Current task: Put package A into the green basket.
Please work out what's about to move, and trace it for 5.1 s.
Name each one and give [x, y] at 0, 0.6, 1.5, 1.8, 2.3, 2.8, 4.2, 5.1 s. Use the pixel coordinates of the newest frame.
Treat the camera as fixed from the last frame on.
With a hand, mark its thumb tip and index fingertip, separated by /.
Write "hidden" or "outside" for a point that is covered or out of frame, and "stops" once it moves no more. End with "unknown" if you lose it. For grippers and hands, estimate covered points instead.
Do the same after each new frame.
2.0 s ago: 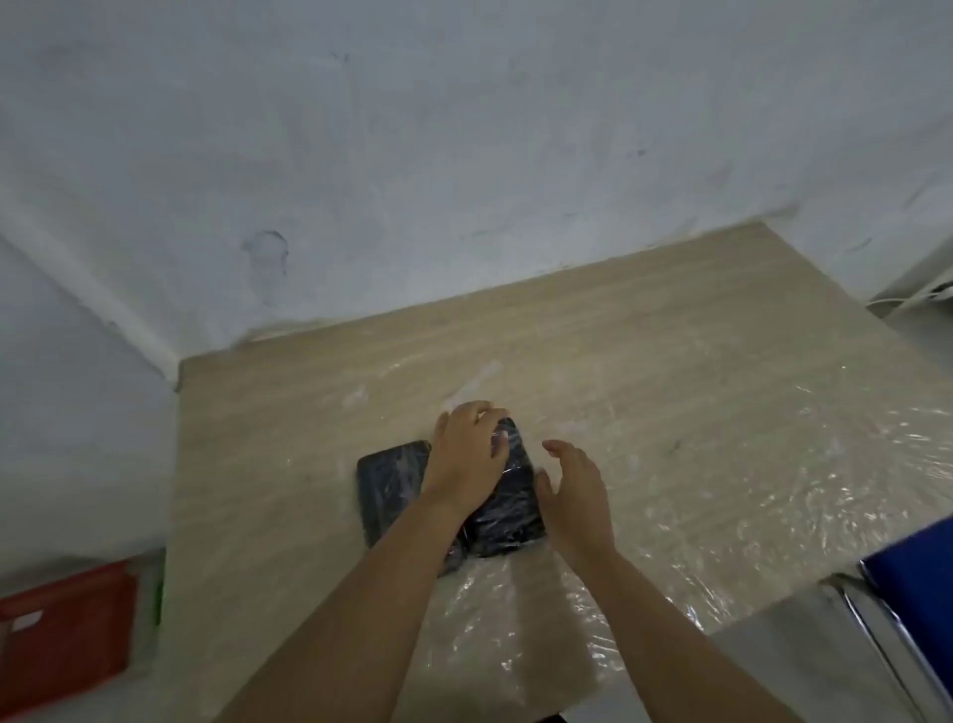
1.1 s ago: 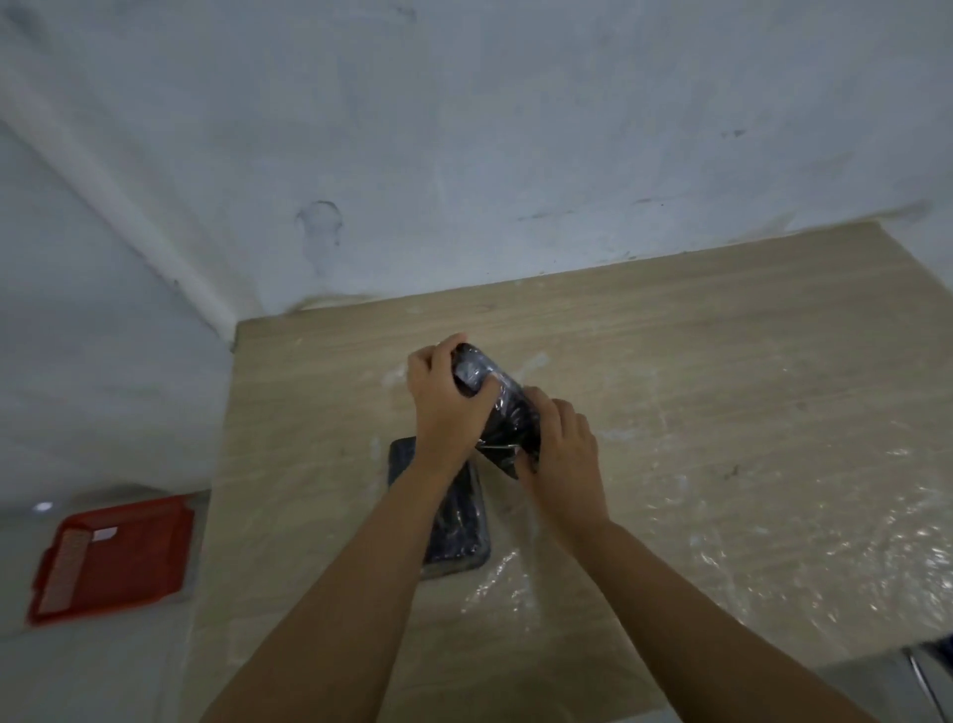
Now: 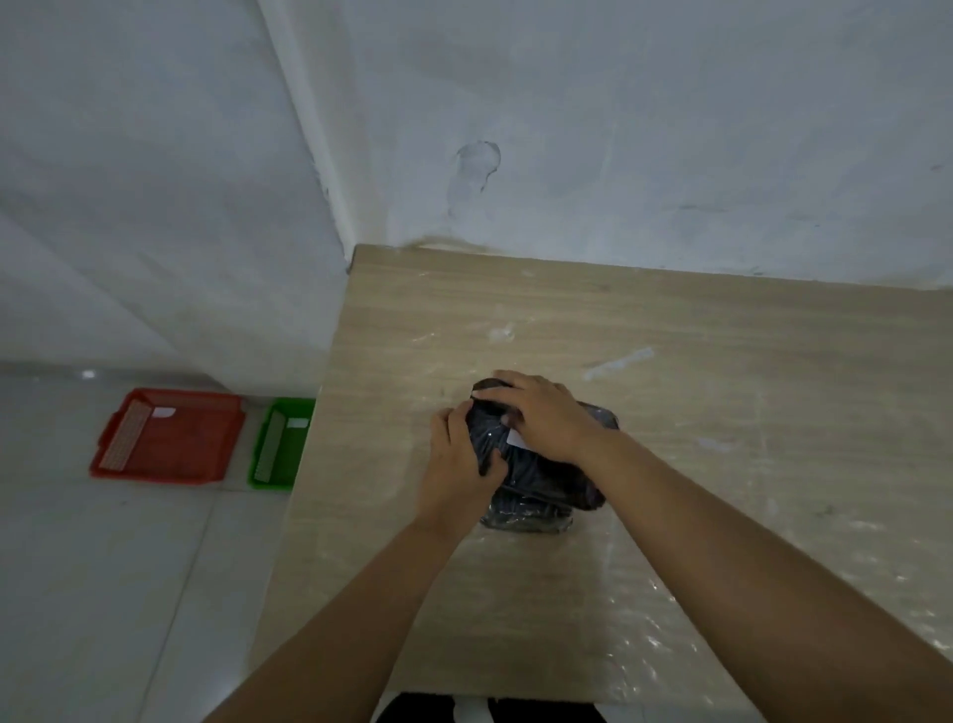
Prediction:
black wrapped package labeled A: [542, 447] [542, 424] [534, 449] [536, 443] [432, 426] [207, 389] [213, 416] [335, 449]
left hand: [496, 449]/[472, 400] [536, 442]/[511, 400] [503, 492]/[470, 398] [502, 479]/[475, 396] [411, 459]/[366, 371] [194, 428]/[154, 336] [199, 441]/[192, 403] [328, 467]/[321, 439]
right hand: [505, 410]/[476, 388] [558, 391]/[586, 377] [574, 459]/[614, 462] [581, 454]/[623, 459] [490, 471]/[523, 423] [258, 431]/[302, 383] [241, 426]/[268, 410] [349, 462]/[362, 444]

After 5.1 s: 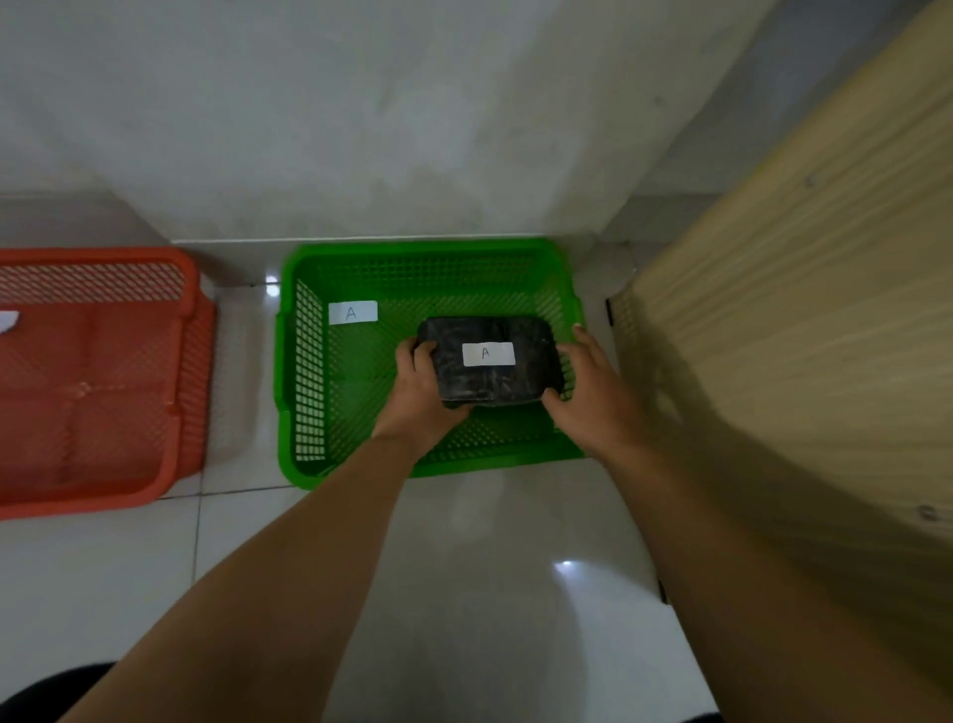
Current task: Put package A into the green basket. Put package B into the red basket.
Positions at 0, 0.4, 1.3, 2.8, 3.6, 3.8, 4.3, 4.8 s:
black wrapped package labeled A: [488, 359] [484, 317] stops
left hand: [472, 405]/[434, 342] [468, 364]/[429, 303] unknown

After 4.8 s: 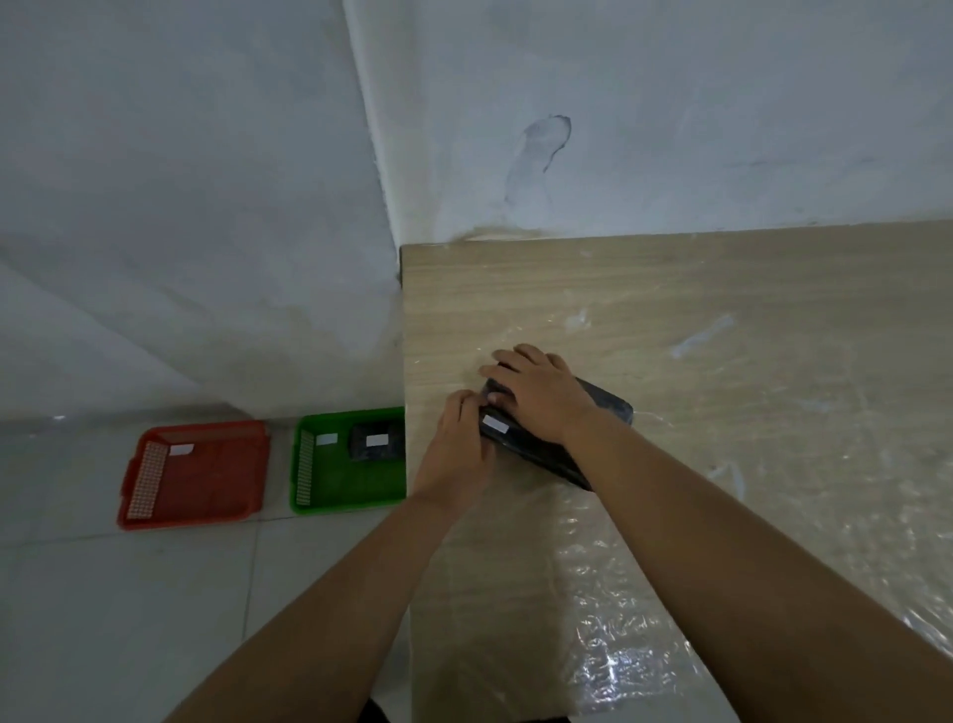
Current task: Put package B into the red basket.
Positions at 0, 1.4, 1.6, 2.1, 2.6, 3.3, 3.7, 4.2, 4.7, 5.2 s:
black wrapped package labeled B: [554, 426] [534, 418] [535, 400] [410, 354] [163, 349] outside outside [114, 485] [213, 469] [226, 464]
left hand: [483, 439]/[493, 400] [527, 467]/[479, 378] [524, 444]/[478, 364] [394, 394]/[349, 313] [161, 389]/[105, 312] outside outside [100, 509]/[84, 470] [205, 489]/[188, 459] [220, 483]/[204, 454]
right hand: [492, 391]/[480, 364] [560, 413]/[578, 382] [570, 415]/[582, 392] [466, 390]/[489, 358] [215, 372]/[250, 340] [56, 414]/[96, 386] [25, 475]/[65, 450] [142, 476]/[161, 465] [244, 464]/[250, 450] [238, 455]/[259, 443]

